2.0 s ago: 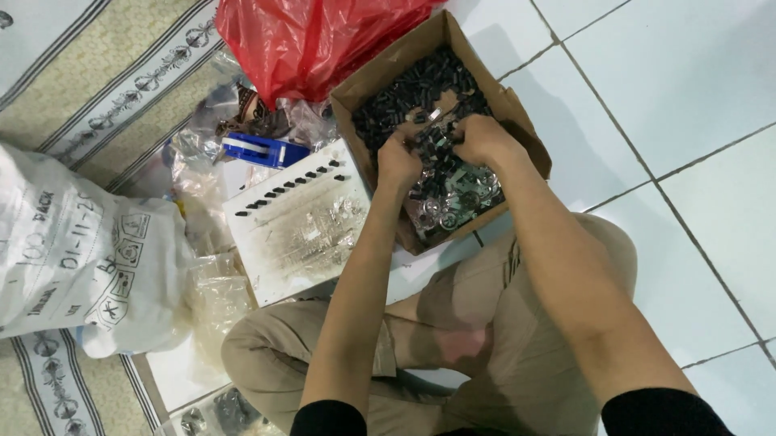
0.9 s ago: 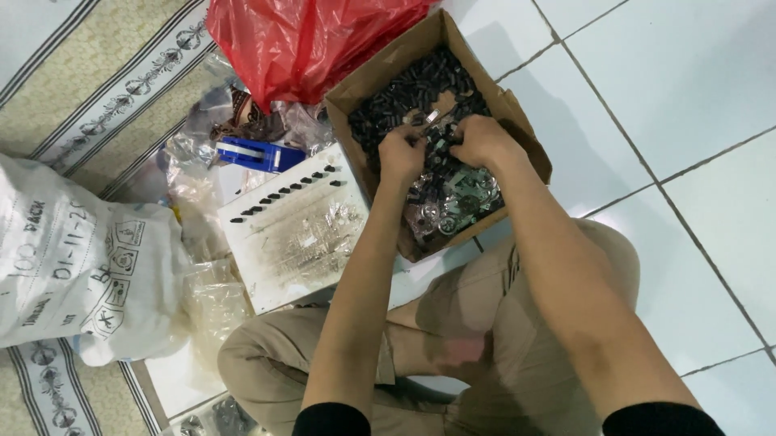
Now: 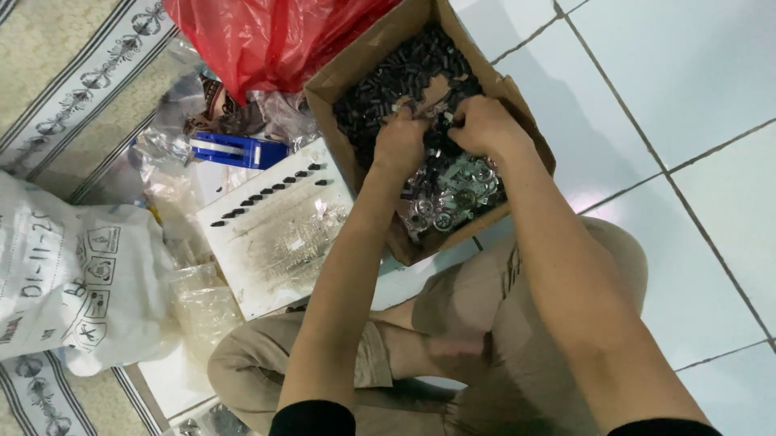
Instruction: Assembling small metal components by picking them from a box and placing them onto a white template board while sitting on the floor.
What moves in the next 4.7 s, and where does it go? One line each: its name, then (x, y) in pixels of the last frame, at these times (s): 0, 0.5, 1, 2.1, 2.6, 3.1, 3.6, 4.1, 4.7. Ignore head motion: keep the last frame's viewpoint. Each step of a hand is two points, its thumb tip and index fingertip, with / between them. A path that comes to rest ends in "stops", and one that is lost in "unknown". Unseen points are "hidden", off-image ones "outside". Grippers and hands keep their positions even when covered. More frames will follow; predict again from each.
small black component: hidden hidden hidden hidden hidden (434, 115) (420, 118) (414, 142) (336, 213)
left hand: (417, 132)/(428, 123) (394, 152)/(397, 124) (410, 159)/(413, 155) (409, 139)/(409, 139) (412, 140)/(412, 141) (434, 125)/(438, 121) (421, 135)/(424, 115) (416, 152)/(413, 142) (333, 217)/(336, 209)
right hand: (453, 129)/(460, 119) (460, 132)/(461, 118) (458, 133)/(461, 118) (466, 136)/(459, 123) (453, 133)/(456, 123) (444, 122)/(447, 119) (450, 117)/(454, 112) (449, 122)/(451, 116) (388, 188)/(385, 182)

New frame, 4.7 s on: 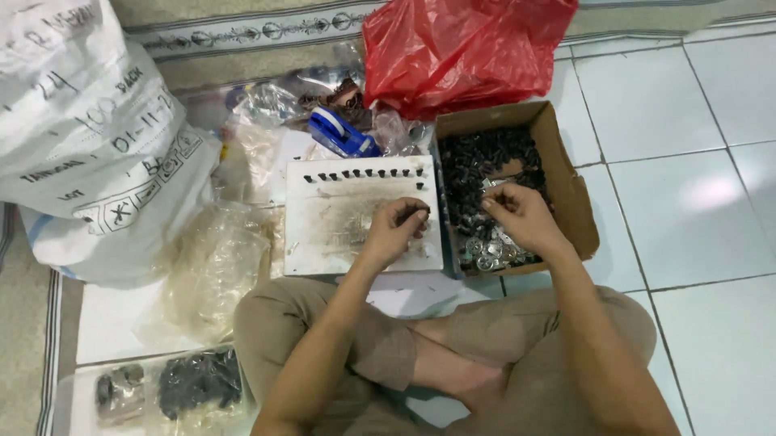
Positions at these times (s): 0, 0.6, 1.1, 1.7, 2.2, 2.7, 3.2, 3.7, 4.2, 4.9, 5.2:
small black component: (426, 212) (440, 199) (442, 198) (441, 197) (441, 196) (407, 172) (401, 170) (402, 174) (416, 168) stops
left hand: (424, 213)/(426, 209) (432, 203)/(437, 197) (435, 204)/(441, 196) (432, 201)/(437, 195) (432, 199)/(440, 192) (395, 196)/(393, 178) (404, 196)/(398, 174) (405, 196)/(398, 177) (438, 197)/(441, 184) (480, 177)/(490, 169) (492, 168)/(493, 173)
right hand: (490, 207)/(486, 203) (448, 204)/(444, 203) (449, 207)/(446, 206) (448, 204)/(446, 205) (450, 201)/(445, 203) (409, 169)/(409, 166) (407, 171)/(408, 168) (410, 177)/(405, 167) (545, 209)/(553, 200) (524, 194)/(514, 187) (529, 184)/(518, 179)

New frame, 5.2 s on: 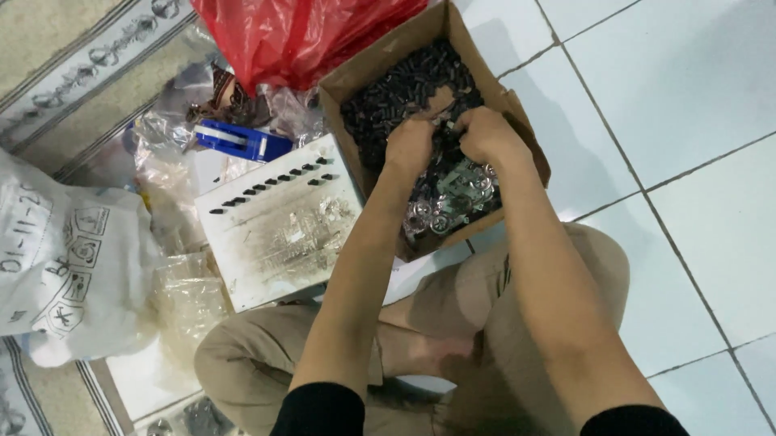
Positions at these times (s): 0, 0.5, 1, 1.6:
left hand: (421, 133)/(426, 137) (429, 130)/(431, 125) (429, 125)/(432, 123) (435, 142)/(439, 126)
right hand: (467, 138)/(458, 131) (453, 132)/(452, 125) (444, 126)/(444, 126) (453, 118)/(451, 118)

